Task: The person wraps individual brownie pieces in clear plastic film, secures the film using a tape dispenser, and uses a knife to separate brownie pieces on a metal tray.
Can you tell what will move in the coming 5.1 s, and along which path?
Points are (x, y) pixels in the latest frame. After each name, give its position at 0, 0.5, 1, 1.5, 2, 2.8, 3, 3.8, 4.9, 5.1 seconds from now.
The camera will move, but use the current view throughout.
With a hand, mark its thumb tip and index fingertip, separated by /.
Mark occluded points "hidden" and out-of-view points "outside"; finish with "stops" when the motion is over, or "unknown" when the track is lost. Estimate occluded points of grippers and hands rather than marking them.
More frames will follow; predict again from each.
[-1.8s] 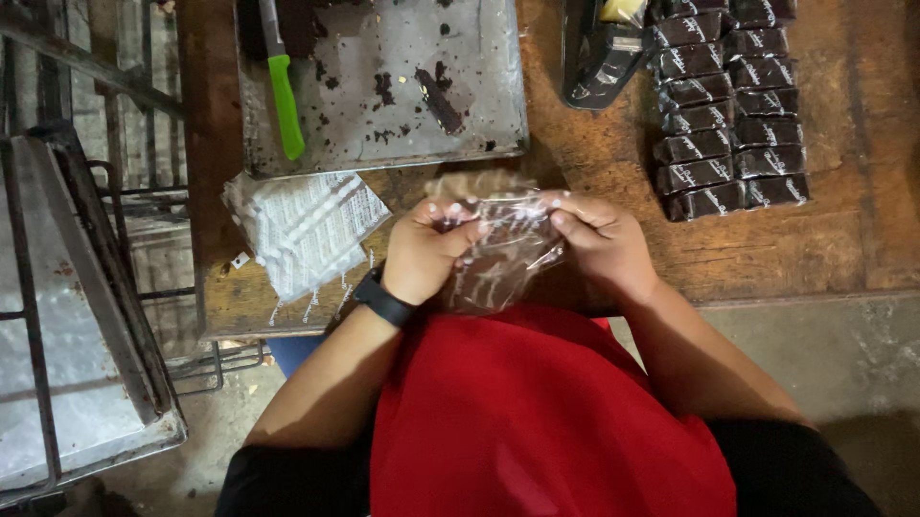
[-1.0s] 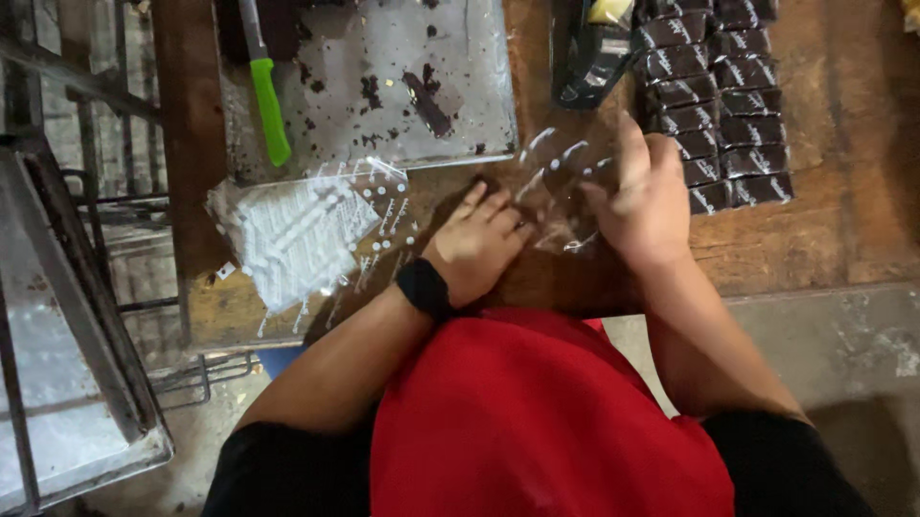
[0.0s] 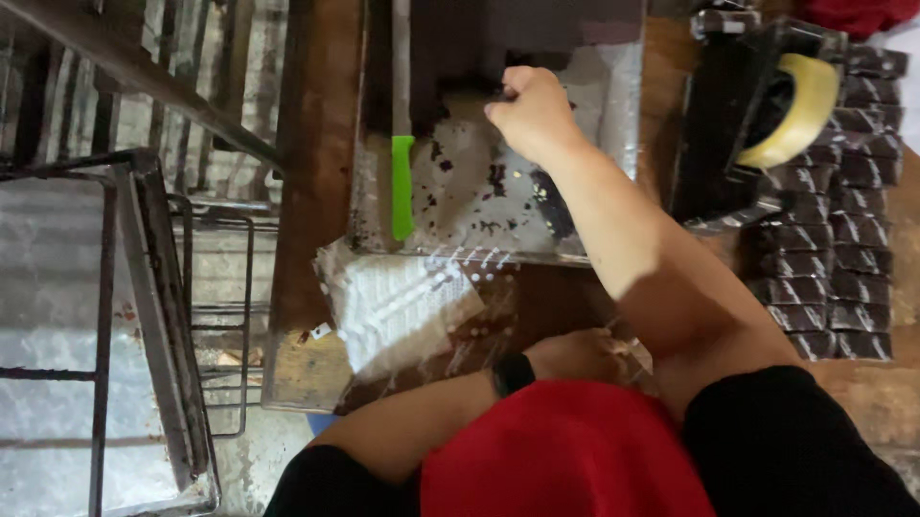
clear printed plastic wrapper: (627, 352) (610, 351) (639, 328) (659, 323) (654, 307) (661, 323) (661, 329) (669, 342) (730, 376) (731, 397)
dark brownie piece: (503, 92) (501, 94) (664, 318) (664, 330) (648, 316) (661, 335) (659, 339) (667, 346) (730, 376) (731, 397)
left hand: (617, 385)/(618, 380) (606, 380)/(603, 375) (588, 394)/(596, 381) (619, 366)/(618, 361) (643, 306)/(642, 289) (637, 343)/(669, 333) (636, 344)/(670, 331) (654, 351)/(682, 338) (703, 404)/(746, 401) (709, 414)/(747, 414)
right hand: (489, 104)/(501, 79) (480, 120)/(500, 67) (669, 344)/(707, 290) (663, 355)/(700, 295) (656, 309)/(667, 307) (670, 311)/(681, 290) (672, 310)/(686, 303) (659, 363)/(669, 340) (726, 409)/(758, 389) (741, 415)/(764, 409)

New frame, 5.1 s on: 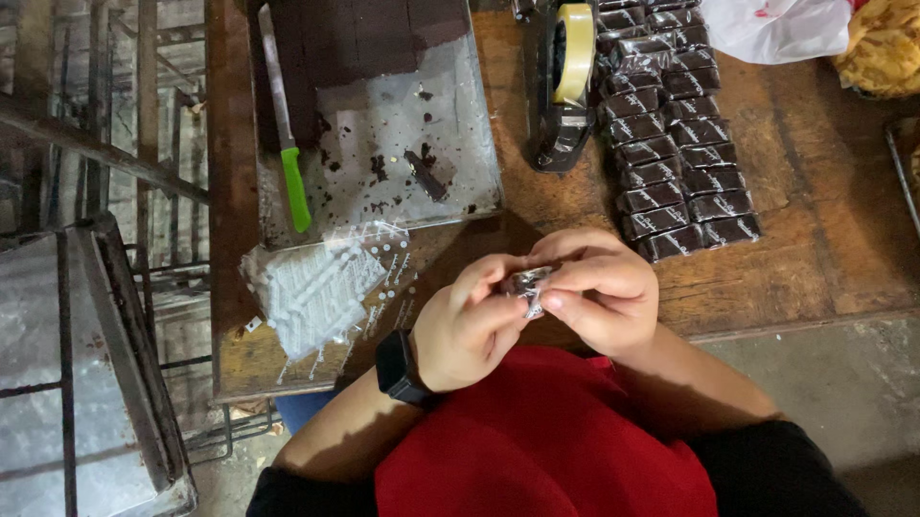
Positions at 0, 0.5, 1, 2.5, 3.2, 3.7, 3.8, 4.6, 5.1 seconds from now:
clear printed plastic wrapper: (528, 289) (509, 290) (487, 275) (501, 284) (477, 268) (506, 267) (507, 266) (497, 278) (497, 279)
dark brownie piece: (528, 289) (509, 293) (487, 275) (501, 284) (477, 268) (508, 267) (507, 266) (497, 280) (497, 279)
left hand: (532, 314)/(536, 296) (510, 310)/(505, 276) (487, 296)/(486, 276) (510, 313)/(485, 266) (487, 296)/(455, 234) (492, 290)/(465, 240) (495, 291)/(469, 248) (494, 315)/(501, 291) (487, 313)/(505, 304)
right hand: (541, 302)/(543, 286) (545, 293)/(527, 289) (599, 105)/(596, 104) (508, 257)/(514, 236) (478, 307)/(480, 244) (507, 298)/(536, 224) (510, 304)/(542, 246) (504, 310)/(506, 282) (504, 292)/(506, 261)

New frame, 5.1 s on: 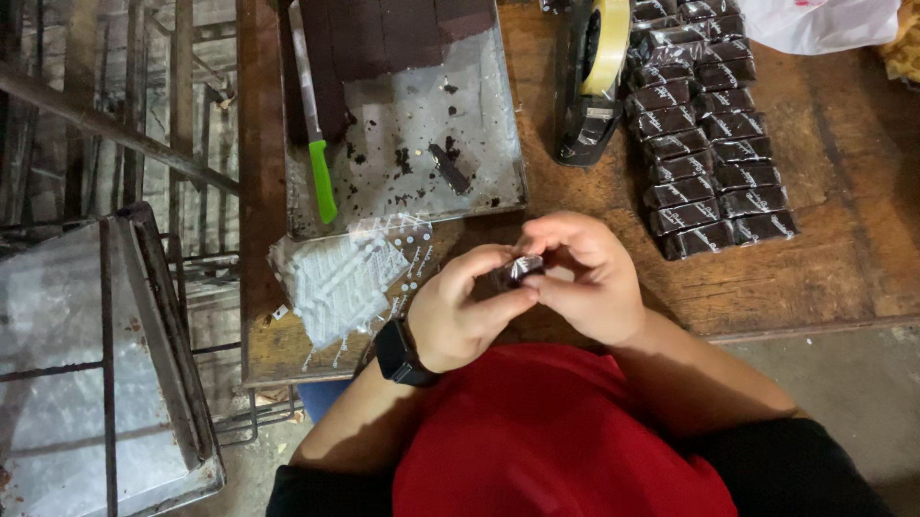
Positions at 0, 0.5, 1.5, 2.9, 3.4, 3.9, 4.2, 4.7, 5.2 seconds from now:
clear printed plastic wrapper: (522, 270) (512, 280) (503, 270) (493, 274) (476, 256) (503, 272) (507, 277) (511, 281) (527, 293)
dark brownie piece: (522, 270) (512, 281) (503, 273) (493, 274) (476, 259) (503, 275) (507, 279) (511, 282) (527, 293)
left hand: (511, 304)/(530, 295) (509, 302)/(504, 263) (502, 304)/(499, 277) (493, 297)/(491, 278) (486, 278)/(468, 247) (507, 287)/(496, 250) (516, 289)/(502, 250) (516, 308)/(511, 271) (517, 314)/(501, 281)
right hand: (529, 283)/(532, 252) (531, 286)/(520, 278) (512, 299)/(513, 268) (628, 84)/(623, 88) (564, 167)/(560, 179) (525, 248)/(515, 231) (518, 259)/(524, 246) (524, 271)/(538, 255) (532, 263)/(524, 238)

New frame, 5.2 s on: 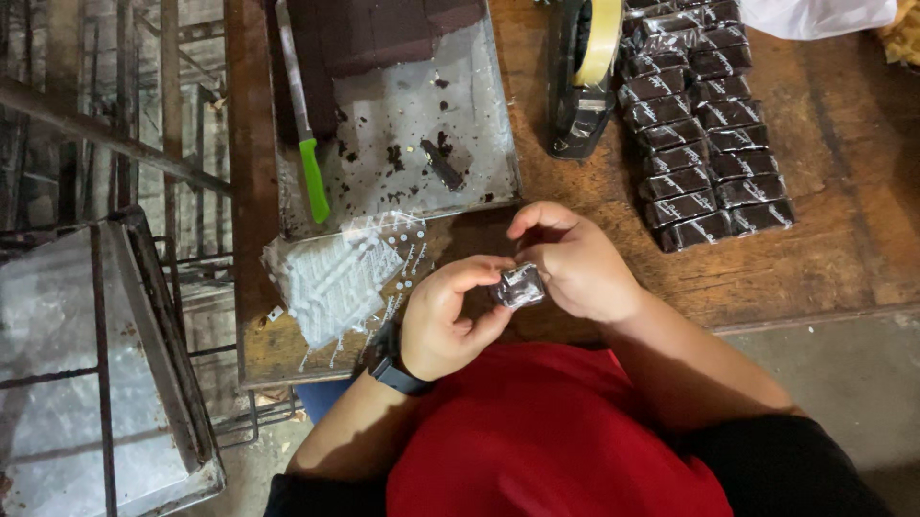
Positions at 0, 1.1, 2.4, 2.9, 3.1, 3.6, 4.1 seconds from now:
clear printed plastic wrapper: (394, 254) (394, 254) (369, 273) (353, 309) (361, 310) (350, 303) (390, 329)
left hand: (509, 307)/(493, 273) (522, 308)/(532, 237) (343, 295)/(334, 289) (356, 342)/(354, 331) (340, 350)/(351, 329) (344, 356)/(351, 333) (381, 322)/(380, 287)
right hand: (524, 257)/(517, 232) (555, 308)/(529, 269) (571, 203)/(572, 189) (412, 315)/(397, 298) (418, 314)/(411, 304) (393, 294)/(388, 260) (423, 311)/(424, 303)

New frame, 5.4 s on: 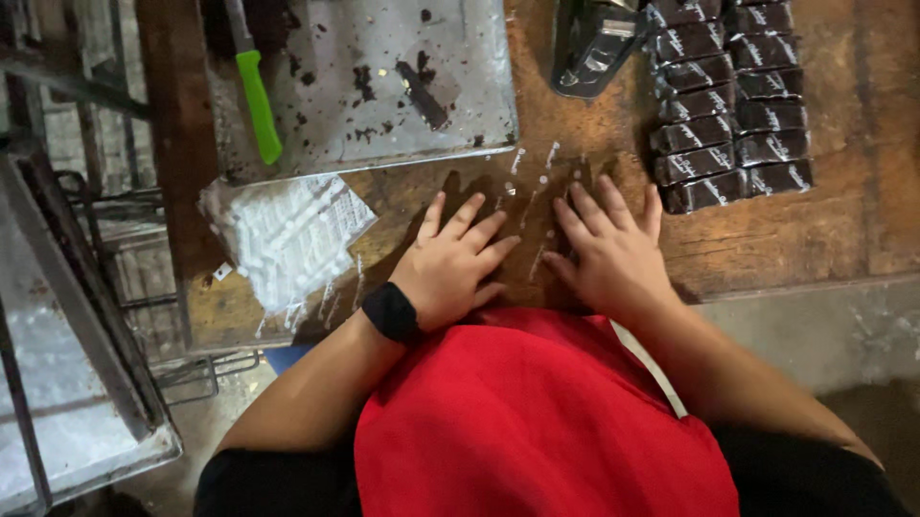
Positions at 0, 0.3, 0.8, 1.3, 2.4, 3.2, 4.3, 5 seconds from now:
clear printed plastic wrapper: (532, 208) (528, 207) (537, 230) (536, 248) (528, 220) (522, 226) (540, 256) (519, 235)
dark brownie piece: hidden hidden outside outside (566, 278) (548, 240) (489, 206) (521, 237)
left hand: (498, 290)/(511, 242) (504, 284)/(515, 259) (493, 279)/(500, 265) (496, 282)/(505, 272) (513, 267)/(512, 218) (505, 307)/(512, 287) (495, 312)/(515, 290) (480, 315)/(492, 294)
right hand: (547, 255)/(559, 201) (540, 213)/(550, 158) outside outside (585, 251)/(575, 190) (556, 239)/(557, 181) (544, 219)/(549, 156) (538, 255)/(545, 196)

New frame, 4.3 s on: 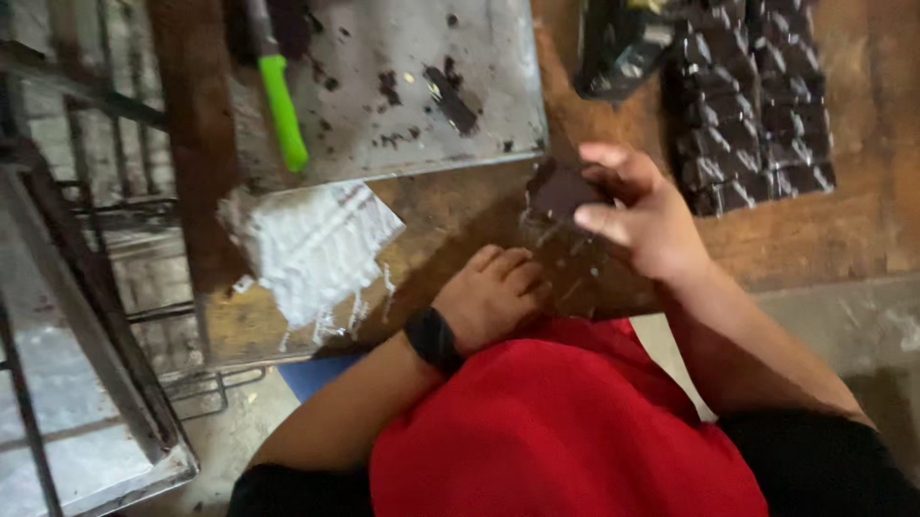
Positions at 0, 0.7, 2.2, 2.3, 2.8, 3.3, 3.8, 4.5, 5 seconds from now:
green-handled knife: (270, 60) (270, 60) (532, 203) (654, 143) (628, 264) (614, 279) (612, 290) stops
clear printed plastic wrapper: (563, 256) (544, 234) hidden (547, 230) stops
dark brownie piece: (565, 195) (596, 226) (561, 300) (561, 300) (591, 244) (597, 231) (591, 218) (593, 209) (589, 210)
left hand: (527, 308)/(547, 287) (514, 311)/(525, 291) (537, 241)/(545, 235) (607, 283)/(607, 257) (573, 292)/(518, 216) (567, 285)/(523, 208) (568, 278)/(523, 209) (571, 284)/(514, 199) (570, 282)/(514, 199)
right hand: (581, 216)/(586, 155) (572, 253)/(584, 194) (620, 226)/(585, 195) (637, 227)/(618, 206) (681, 332)/(668, 283) (691, 349)/(651, 302) (682, 355)/(644, 317) (681, 355)/(654, 315) (688, 357)/(653, 314)

